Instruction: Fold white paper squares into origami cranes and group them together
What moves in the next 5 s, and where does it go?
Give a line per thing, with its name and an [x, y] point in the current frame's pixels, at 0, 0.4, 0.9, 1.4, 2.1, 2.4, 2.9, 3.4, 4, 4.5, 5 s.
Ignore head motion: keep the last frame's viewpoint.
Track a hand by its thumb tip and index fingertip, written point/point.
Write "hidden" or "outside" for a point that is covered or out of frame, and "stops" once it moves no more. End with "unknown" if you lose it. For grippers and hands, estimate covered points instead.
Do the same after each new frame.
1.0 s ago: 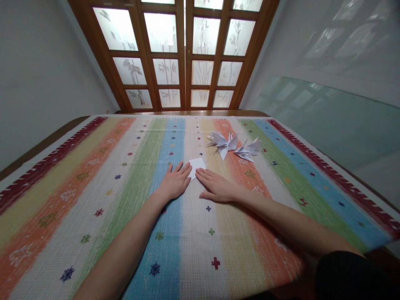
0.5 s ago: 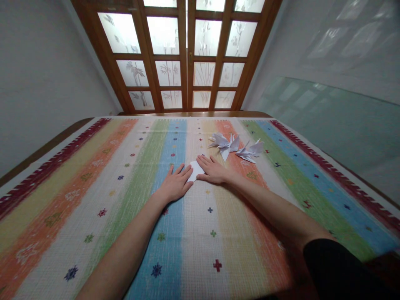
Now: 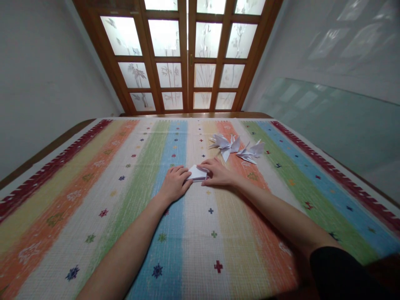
partly folded white origami paper: [197, 173] [195, 175] [196, 176] [197, 175] [196, 175] [197, 177] [195, 176] [196, 180] [194, 185] stops
left hand: [191, 180]/[192, 175] [190, 178]/[188, 179] [193, 183]/[190, 184] [189, 178]/[189, 180] [199, 189]/[194, 181] [192, 182]/[194, 182] [185, 178]/[189, 180] [190, 182]/[189, 180] [188, 183]/[187, 184] [187, 181]/[184, 184] [187, 178]/[182, 181]
right hand: [201, 186]/[197, 168] [200, 176]/[201, 178] [200, 187]/[198, 189] [204, 174]/[201, 164] [200, 183]/[193, 183] [206, 181]/[200, 173] [205, 185]/[201, 182] [206, 183]/[199, 178] [201, 187]/[198, 183] [199, 179]/[202, 183] [199, 177]/[203, 179]

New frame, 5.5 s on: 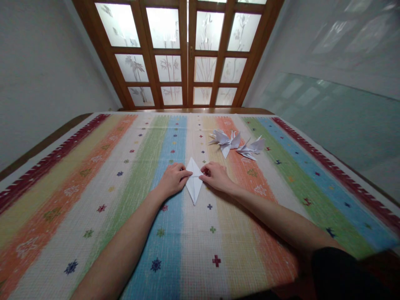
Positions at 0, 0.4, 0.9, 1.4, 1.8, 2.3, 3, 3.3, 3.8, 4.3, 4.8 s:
partly folded white origami paper: [194, 179] [193, 179] [193, 170] [195, 170] [193, 175] [193, 175] [193, 173] [193, 172] [193, 172] [193, 169] [196, 169]
left hand: [188, 177]/[192, 176] [187, 175]/[186, 166] [189, 170]/[188, 162] [185, 168]/[189, 169] [187, 174]/[187, 175] [184, 172]/[184, 170] [184, 175]/[183, 179] [193, 180]/[186, 180] [197, 187]/[196, 181] [200, 190]/[197, 186] [192, 183]/[195, 182]
right hand: [201, 176]/[201, 174] [201, 175]/[199, 175] [197, 171]/[199, 164] [204, 168]/[201, 171] [199, 172]/[198, 168] [200, 170]/[199, 169] [202, 176]/[203, 179] [202, 176]/[203, 179] [206, 178]/[197, 174] [206, 170]/[198, 170] [203, 176]/[199, 176]

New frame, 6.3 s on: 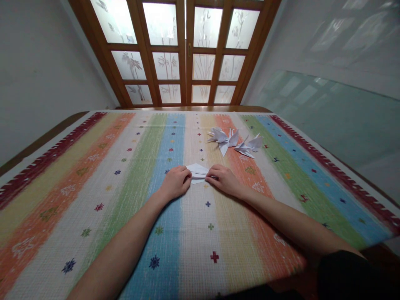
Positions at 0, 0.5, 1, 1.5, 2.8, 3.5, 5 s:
left hand: [191, 178]/[190, 180] [194, 172]/[188, 176] [194, 180]/[194, 182] [198, 185]/[202, 176] [193, 185]/[200, 182] [200, 188]/[200, 186] [197, 175]/[196, 182]
right hand: [205, 178]/[207, 180] [208, 173]/[213, 177] [212, 178]/[207, 174] [211, 184]/[204, 182] [207, 177]/[202, 172] [210, 179]/[202, 174] [211, 172]/[210, 174]

